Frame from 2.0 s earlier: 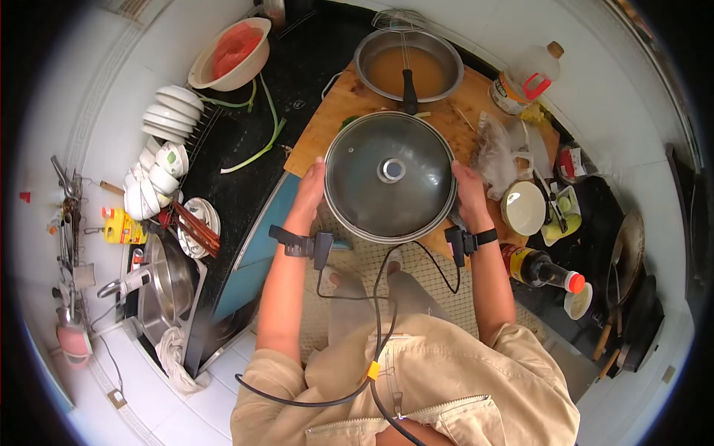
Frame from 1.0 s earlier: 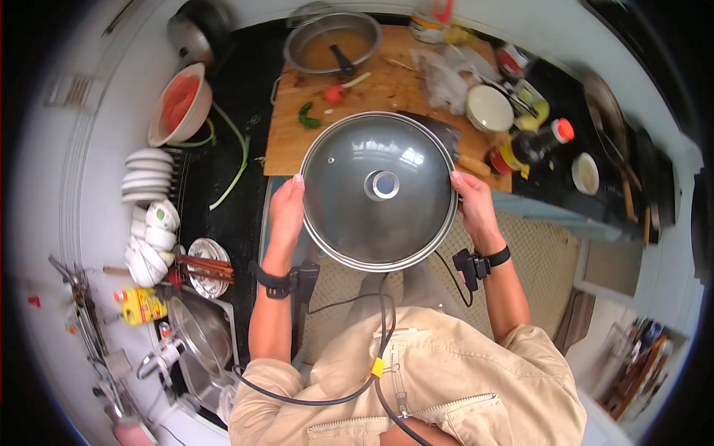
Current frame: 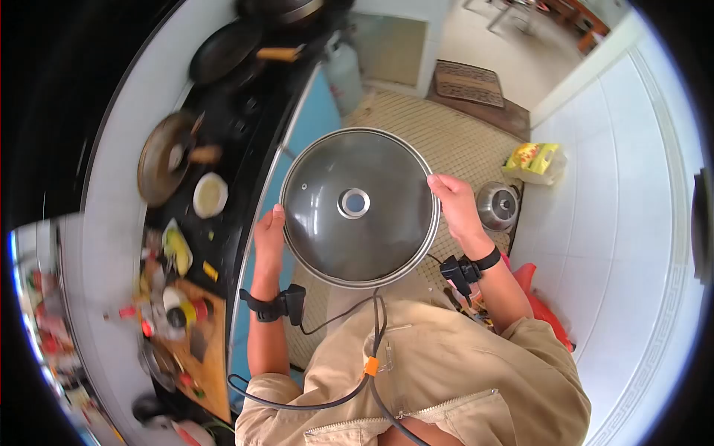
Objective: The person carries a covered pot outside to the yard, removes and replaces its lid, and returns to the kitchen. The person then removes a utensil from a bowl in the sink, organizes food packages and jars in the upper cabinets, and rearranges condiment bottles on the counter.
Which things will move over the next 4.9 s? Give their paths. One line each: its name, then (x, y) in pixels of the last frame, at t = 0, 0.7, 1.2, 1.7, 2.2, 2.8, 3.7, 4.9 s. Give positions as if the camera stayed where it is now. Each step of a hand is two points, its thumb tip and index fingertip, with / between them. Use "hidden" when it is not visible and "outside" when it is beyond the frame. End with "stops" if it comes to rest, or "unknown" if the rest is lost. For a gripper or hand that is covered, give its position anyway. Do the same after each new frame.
dark metal pot with side handles: (359, 209) (528, 50) (558, 20) (572, 5) (592, 10) (618, 31) (653, 77) (679, 126)
glass pot lid with knob: (356, 205) (530, 50) (559, 21) (574, 6) (592, 11) (619, 32) (654, 78) (680, 127)
left hand: (277, 203)/(290, 212) (498, 13)/(489, 21) outside/(529, 1) outside outside (614, 21)/(610, 21) (651, 70)/(649, 70) (679, 121)/(677, 121)
right hand: (431, 174)/(427, 188) (567, 78)/(561, 79) (585, 38)/(581, 39) (591, 22)/(588, 23) (606, 24)/(604, 25) (628, 43)/(626, 43) (660, 87)/(658, 87) (683, 135)/(682, 135)

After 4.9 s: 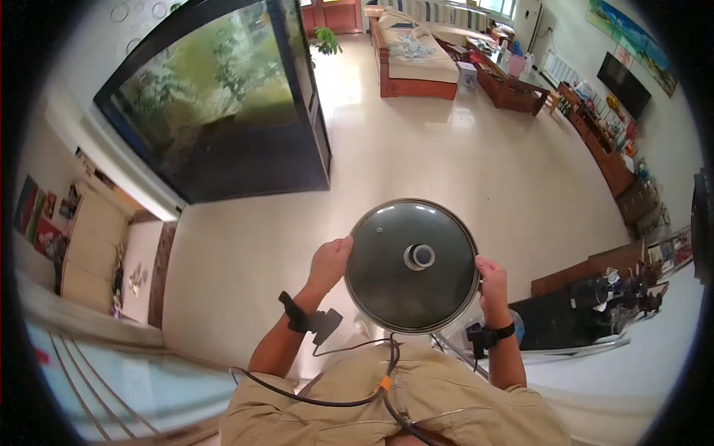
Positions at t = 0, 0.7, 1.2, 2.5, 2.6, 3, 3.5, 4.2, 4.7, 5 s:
dark metal pot with side handles: (412, 266) (410, 67) (392, 30) (332, 6) (329, 5) (319, 3) (312, 1) outside (294, 2) (290, 4)
glass pot lid with knob: (416, 261) (410, 65) (393, 29) (333, 6) (329, 4) (319, 3) (312, 1) outside (293, 2) (290, 4)
left hand: (348, 235)/(350, 248) (377, 56)/(379, 66) (373, 24)/(372, 30) (321, 6)/(321, 9) (317, 4)/(318, 7) (308, 3)/(309, 6) (303, 2)/(304, 4) (294, 1)/(295, 2) (287, 3)/(288, 4) (284, 5)/(285, 6)
right hand: (480, 256)/(472, 257) (442, 63)/(439, 67) (414, 28)/(413, 30) (344, 3)/(343, 4) (340, 1)/(339, 2) outside/(328, 1) outside outside (297, 0)/(297, 1) (292, 1)/(292, 2)

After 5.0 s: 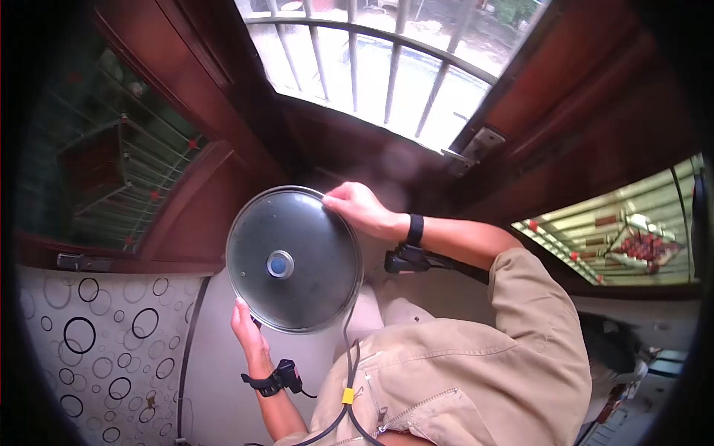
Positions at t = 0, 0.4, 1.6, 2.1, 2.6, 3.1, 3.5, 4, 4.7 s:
dark metal pot with side handles: (295, 260) (266, 208) (245, 242) (245, 243) (281, 278) (367, 292) (446, 258) (518, 186) (488, 65)
glass pot lid with knob: (287, 262) (261, 213) (246, 245) (246, 245) (284, 281) (372, 293) (450, 257) (521, 187) (491, 66)
red door with barred window: (363, 125) (363, 125) (363, 125) (347, 178) (260, 182) (269, 204) (310, 174) (338, 90) (293, 26)
left hand: (231, 308)/(244, 303) (219, 253)/(229, 251) (213, 278)/(222, 280) (208, 274)/(218, 273) (230, 275)/(240, 280) (320, 255)/(325, 259) (421, 213)/(420, 220) (509, 144)/(502, 152) (460, 40)/(460, 49)
right hand: (319, 218)/(318, 222) (287, 153)/(290, 160) (264, 197)/(267, 201) (271, 197)/(276, 199) (334, 256)/(332, 257) (428, 306)/(423, 305) (487, 283)/(483, 280) (544, 220)/(541, 217) (520, 82)/(515, 83)

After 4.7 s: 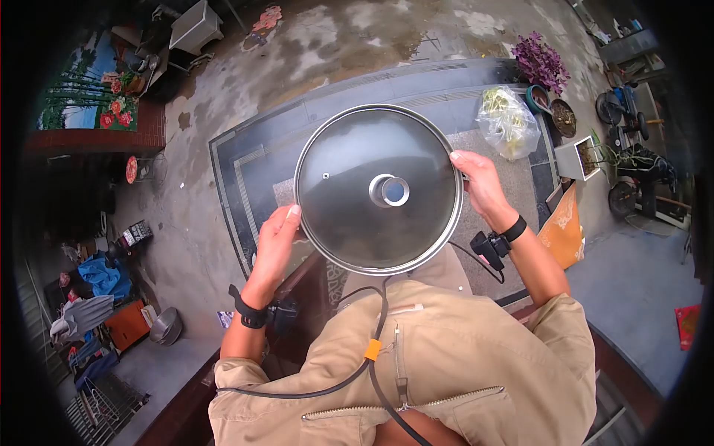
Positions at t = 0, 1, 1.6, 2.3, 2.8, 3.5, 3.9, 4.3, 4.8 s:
dark metal pot with side handles: (378, 190) (334, 119) outside outside outside outside outside outside (602, 7)
glass pot lid with knob: (385, 190) (332, 110) outside outside outside outside outside outside (604, 7)
left hand: (294, 206)/(309, 207) (257, 137)/(273, 139) outside outside outside outside outside outside outside/(599, 0)
right hand: (454, 152)/(445, 152) (392, 68)/(388, 74) outside outside outside outside outside outside (611, 17)/(610, 17)

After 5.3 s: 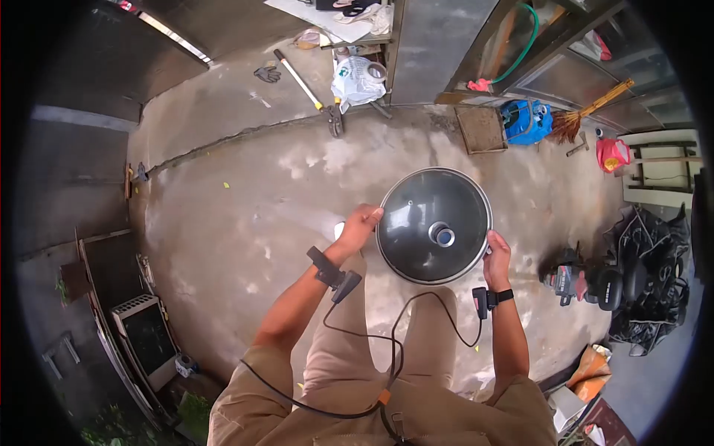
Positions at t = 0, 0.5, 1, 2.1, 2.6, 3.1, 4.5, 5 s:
dark metal pot with side handles: (433, 226) (412, 192) (408, 187) stops
glass pot lid with knob: (438, 231) (412, 202) (409, 194) (407, 183) (467, 181) (470, 187) (462, 186) (462, 189)
left hand: (383, 209)/(386, 211) (383, 184)/(384, 186) (383, 182)/(384, 185) (368, 198)/(368, 201) (370, 193)/(372, 196) (381, 197)/(383, 200) (394, 202)/(395, 198) (393, 203)/(394, 200)
right hand: (491, 230)/(486, 226) (446, 186)/(443, 185) (434, 179)/(433, 180) (404, 180)/(408, 174) (461, 176)/(467, 174) (465, 181)/(472, 181) (459, 181)/(465, 181) (459, 184)/(465, 184)

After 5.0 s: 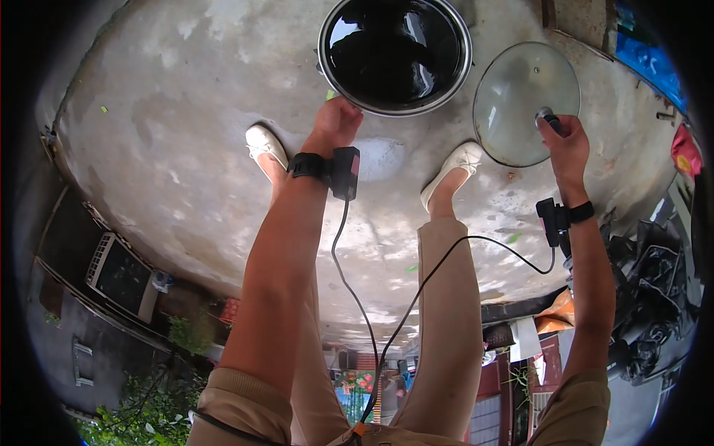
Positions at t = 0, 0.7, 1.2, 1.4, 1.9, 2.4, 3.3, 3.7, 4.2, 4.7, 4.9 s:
glass pot lid with knob: (528, 105) (455, 85) (402, 53) (396, 51) (396, 53) (396, 53) (396, 53) hidden hidden hidden hidden
left hand: (350, 106)/(353, 96) (302, 103)/(309, 95) (263, 108)/(269, 104) (258, 109)/(268, 105) (233, 145)/(243, 141) (118, 302)/(108, 275) outside (421, 417)/(423, 412) (442, 392)/(444, 388) (445, 387)/(448, 386) (448, 388)/(447, 388)
right hand: (540, 117)/(550, 118) (458, 92)/(478, 90) (390, 60)/(408, 51) (383, 57)/(399, 47) (432, 75)/(450, 58) (579, 346)/(579, 338) (280, 396)/(279, 392) (278, 391)/(278, 391) (315, 391)/(315, 390) (367, 387)/(367, 387) (390, 393)/(390, 393)

